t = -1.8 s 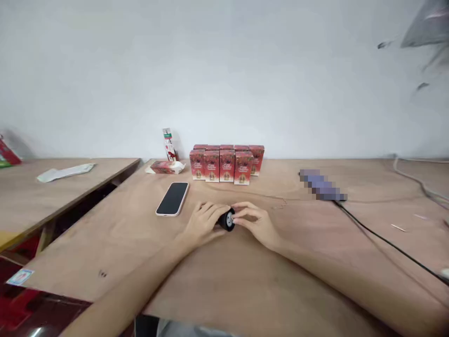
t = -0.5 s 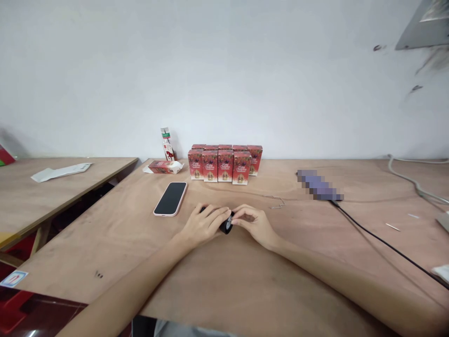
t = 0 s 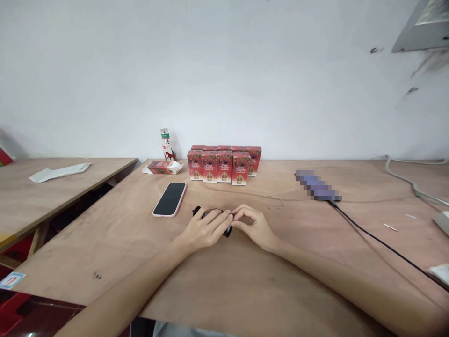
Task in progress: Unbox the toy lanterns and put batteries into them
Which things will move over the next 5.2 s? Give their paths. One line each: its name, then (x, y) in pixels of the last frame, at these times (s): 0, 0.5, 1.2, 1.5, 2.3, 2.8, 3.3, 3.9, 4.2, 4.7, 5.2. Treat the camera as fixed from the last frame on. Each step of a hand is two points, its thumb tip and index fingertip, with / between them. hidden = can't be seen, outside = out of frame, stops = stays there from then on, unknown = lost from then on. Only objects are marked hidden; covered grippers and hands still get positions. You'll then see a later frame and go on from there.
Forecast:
black toy lantern: (214, 221) (200, 197) (209, 207) (209, 207) (217, 212) (221, 216) stops
left hand: (225, 225)/(232, 219) (205, 199)/(192, 182) (200, 199)/(198, 201) (201, 200)/(198, 202) (208, 206)/(205, 203) (214, 209)/(210, 206) (215, 210)/(212, 206) (214, 207)/(212, 206) stops
right hand: (229, 221)/(233, 224) (269, 204)/(263, 191) (252, 217)/(244, 209) (249, 223)/(245, 198) (240, 225)/(242, 205) (238, 229)/(238, 209) (238, 230)/(237, 208) (238, 230)/(238, 210) (238, 230)/(237, 209) stops

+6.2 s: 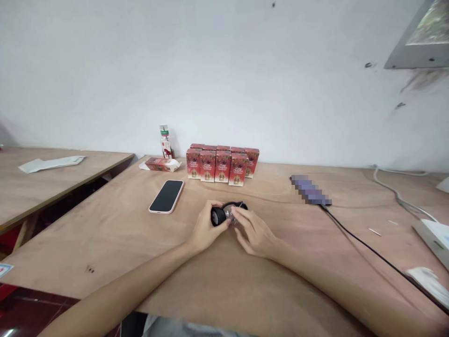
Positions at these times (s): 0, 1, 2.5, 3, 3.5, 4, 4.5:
black toy lantern: (229, 214) (247, 203) (261, 196) stops
red lantern box: (161, 165) (161, 165) (215, 208) (218, 212) (215, 206) (220, 203) (216, 204)
left hand: (230, 220)/(223, 209) (221, 213)/(218, 200) (210, 231)/(213, 237) (225, 245)/(229, 247) (218, 227)/(220, 236) (216, 218)/(224, 216) (220, 220)/(226, 217)
right hand: (238, 228)/(232, 211) (241, 208)/(252, 197) (238, 230)/(232, 213) (237, 228)/(230, 218) (242, 220)/(233, 228) (237, 222)/(226, 215) (236, 230)/(233, 211)

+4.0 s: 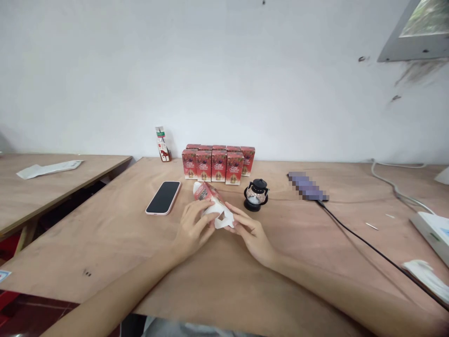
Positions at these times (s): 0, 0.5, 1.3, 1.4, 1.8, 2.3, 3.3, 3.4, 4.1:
red lantern box: (213, 203) (209, 205) (201, 209) (201, 210) (200, 214) (201, 214) (202, 215) (202, 215) (215, 220)
left hand: (211, 218)/(219, 216) (215, 220)/(221, 217) (220, 229)/(224, 221) (218, 227)/(221, 221) (219, 232)/(221, 227) (222, 233)/(225, 226) (218, 229)/(224, 218) (218, 230)/(225, 219) (218, 241)/(228, 237)
right hand: (232, 221)/(221, 215) (231, 230)/(227, 210) (233, 220)/(227, 222) (233, 223)/(226, 219) (223, 232)/(228, 226) (225, 230)/(231, 225) (226, 229)/(229, 227) (226, 229)/(229, 227) (225, 252)/(223, 219)

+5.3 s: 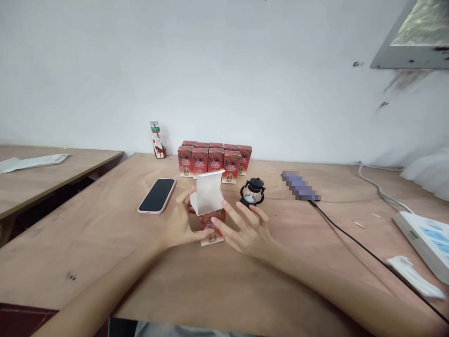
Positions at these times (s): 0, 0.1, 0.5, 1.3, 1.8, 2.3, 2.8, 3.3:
black toy lantern: (253, 192) (253, 192) (249, 194) (229, 179) (224, 184) (222, 204) hidden hidden
red lantern box: (211, 223) (213, 222) (219, 218) (220, 217) (220, 217) (223, 217) (219, 220) (215, 215)
left hand: (211, 226)/(197, 189) (212, 226)/(195, 190) (216, 234)/(201, 193) (220, 234)/(204, 194) (219, 231)/(199, 190) (221, 234)/(204, 188) (215, 235)/(209, 196) (216, 227)/(198, 188)
right hand: (220, 229)/(213, 218) (223, 225)/(219, 212) (243, 195)/(244, 176) (225, 184)/(223, 154) (220, 195)/(217, 170) (224, 198)/(223, 204) (222, 200)/(208, 170) (215, 203)/(201, 189)

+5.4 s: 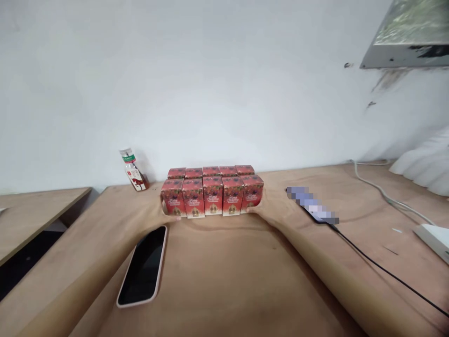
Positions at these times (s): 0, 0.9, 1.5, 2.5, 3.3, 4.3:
red lantern box: (253, 194) (256, 191) (262, 196) (262, 196) (265, 200) (303, 167)
red lantern box: (173, 198) (182, 193) stops
red lantern box: (232, 197) (237, 190) (241, 197) (241, 197) (245, 203) (284, 164)
red lantern box: (245, 170) (245, 170) (245, 170) hidden (255, 176) (272, 205)
red lantern box: (228, 170) (228, 170) (228, 170) (235, 175) (237, 176) (249, 206)
red lantern box: (194, 172) (194, 172) (194, 172) (197, 181) (197, 177) (197, 177)
left hand: (185, 216)/(178, 186) (192, 206)/(179, 198) (172, 169)/(169, 162) (222, 172)/(217, 175) (263, 174)/(253, 167) (279, 204)/(274, 186)
right hand: (240, 207)/(246, 183) (244, 201)/(251, 185) (270, 168)/(272, 156) (228, 169)/(224, 166) (260, 200)/(256, 186) (282, 161)/(285, 152)

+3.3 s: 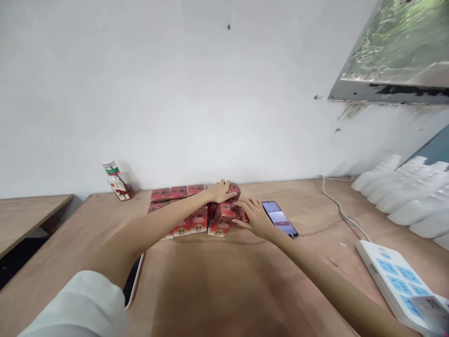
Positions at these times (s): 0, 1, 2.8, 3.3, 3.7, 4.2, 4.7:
red lantern box: (237, 218) (273, 188) (227, 189) stops
red lantern box: (157, 217) (157, 217) (161, 222) (161, 222) (154, 238) (197, 276) (201, 270)
red lantern box: (220, 220) (258, 183) (212, 188) stops
red lantern box: (234, 192) (244, 221) hidden (234, 211) stops
red lantern box: (216, 193) (224, 222) (216, 212) stops
left hand: (238, 194)/(232, 185) (247, 223)/(246, 206) (174, 233)/(159, 221) (172, 233)/(159, 223) (168, 251)/(149, 240) (184, 294)/(189, 266) (185, 290)/(186, 261)
right hand: (231, 220)/(230, 205) (255, 183)/(259, 173) unknown

